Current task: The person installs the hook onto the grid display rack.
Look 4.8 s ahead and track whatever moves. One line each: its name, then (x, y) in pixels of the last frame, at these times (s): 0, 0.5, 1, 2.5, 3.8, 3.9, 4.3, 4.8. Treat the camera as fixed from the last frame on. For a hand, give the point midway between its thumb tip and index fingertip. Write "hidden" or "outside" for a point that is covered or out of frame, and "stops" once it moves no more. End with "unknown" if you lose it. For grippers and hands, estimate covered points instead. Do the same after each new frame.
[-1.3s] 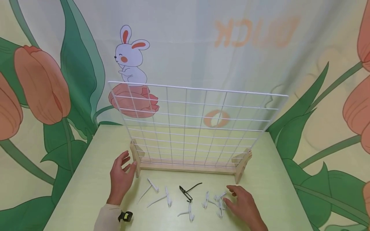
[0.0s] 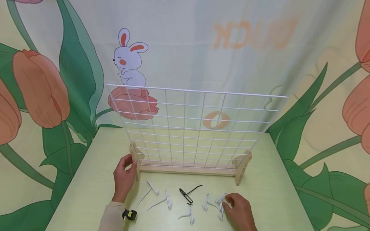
white wire hook: (221, 200) (222, 199) (222, 198) (220, 195) (229, 169) (231, 164) (238, 154) (254, 137)
right hand: (221, 194) (221, 194) (221, 192) (219, 185) (229, 163) (231, 160) (239, 151) (253, 137)

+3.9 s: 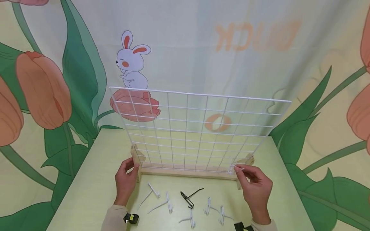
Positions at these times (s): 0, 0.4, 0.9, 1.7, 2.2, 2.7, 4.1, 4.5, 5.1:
white wire hook: (233, 167) (240, 157) (257, 140) (273, 120) (267, 123) stops
right hand: (233, 163) (241, 155) (256, 140) (271, 123) (264, 127) (264, 131) (224, 192) (221, 204) (222, 207)

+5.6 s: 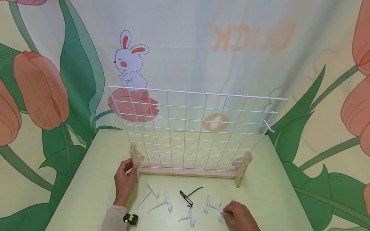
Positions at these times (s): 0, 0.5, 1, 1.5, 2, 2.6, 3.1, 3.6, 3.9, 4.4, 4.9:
white wire hook: (221, 212) (221, 212) (217, 205) (220, 190) (225, 175) (232, 160) (234, 139) (238, 122) (234, 116) (231, 119) (230, 120)
right hand: (221, 207) (220, 204) (217, 198) (218, 184) (225, 172) (232, 158) (234, 138) (235, 122) (232, 118) (227, 122) (226, 126)

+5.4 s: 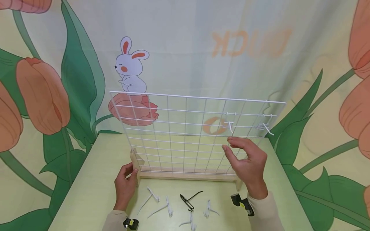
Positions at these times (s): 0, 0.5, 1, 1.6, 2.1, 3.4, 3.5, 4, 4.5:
white wire hook: (209, 209) (209, 209) (209, 209) (209, 209) (209, 209) (208, 206) (208, 206) (205, 202) (205, 192)
right hand: (223, 142) (216, 162) (213, 182) (209, 198) (210, 202) (209, 201) (208, 200) (206, 194) (206, 184)

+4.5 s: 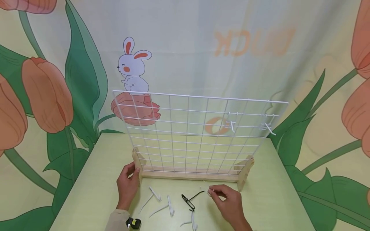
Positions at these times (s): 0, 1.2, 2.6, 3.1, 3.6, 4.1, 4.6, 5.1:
white wire hook: (206, 191) (209, 158) (197, 118) (196, 119) stops
right hand: (207, 184) (208, 157) (196, 122) (192, 123) (192, 128) (197, 141) (198, 159) (200, 172)

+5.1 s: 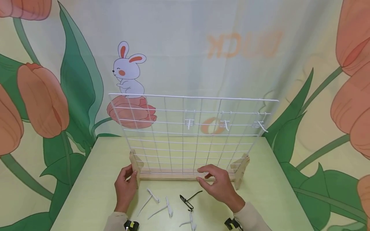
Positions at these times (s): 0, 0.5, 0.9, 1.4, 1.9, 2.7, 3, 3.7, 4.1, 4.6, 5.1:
black wire hook: (188, 200) (188, 200) (188, 200) (188, 201) (188, 201) (185, 201) (186, 197) (187, 189) (182, 183) (175, 164) (167, 153)
right hand: (196, 171) (193, 180) (193, 186) (193, 191) (191, 191) (190, 193) (190, 190) (189, 182) (184, 176) (180, 161) (173, 153)

